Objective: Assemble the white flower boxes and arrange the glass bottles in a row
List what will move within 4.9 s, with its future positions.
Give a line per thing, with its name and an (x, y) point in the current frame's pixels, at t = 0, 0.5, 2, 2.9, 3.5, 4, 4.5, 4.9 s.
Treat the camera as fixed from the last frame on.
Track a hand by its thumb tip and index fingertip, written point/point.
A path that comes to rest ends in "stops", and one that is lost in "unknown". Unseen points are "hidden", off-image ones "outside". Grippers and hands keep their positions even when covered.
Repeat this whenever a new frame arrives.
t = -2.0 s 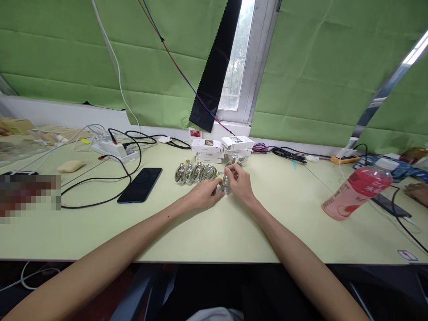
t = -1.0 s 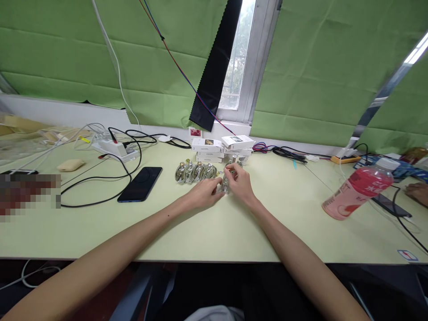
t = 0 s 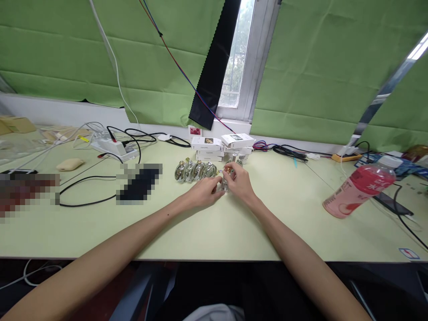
right hand: (225, 172)/(223, 170) (224, 174)/(222, 170) (227, 169)/(223, 171) (227, 169)/(223, 170) (227, 169)/(223, 170) (229, 167)/(223, 171) (226, 168)/(225, 171) (229, 164)/(225, 172)

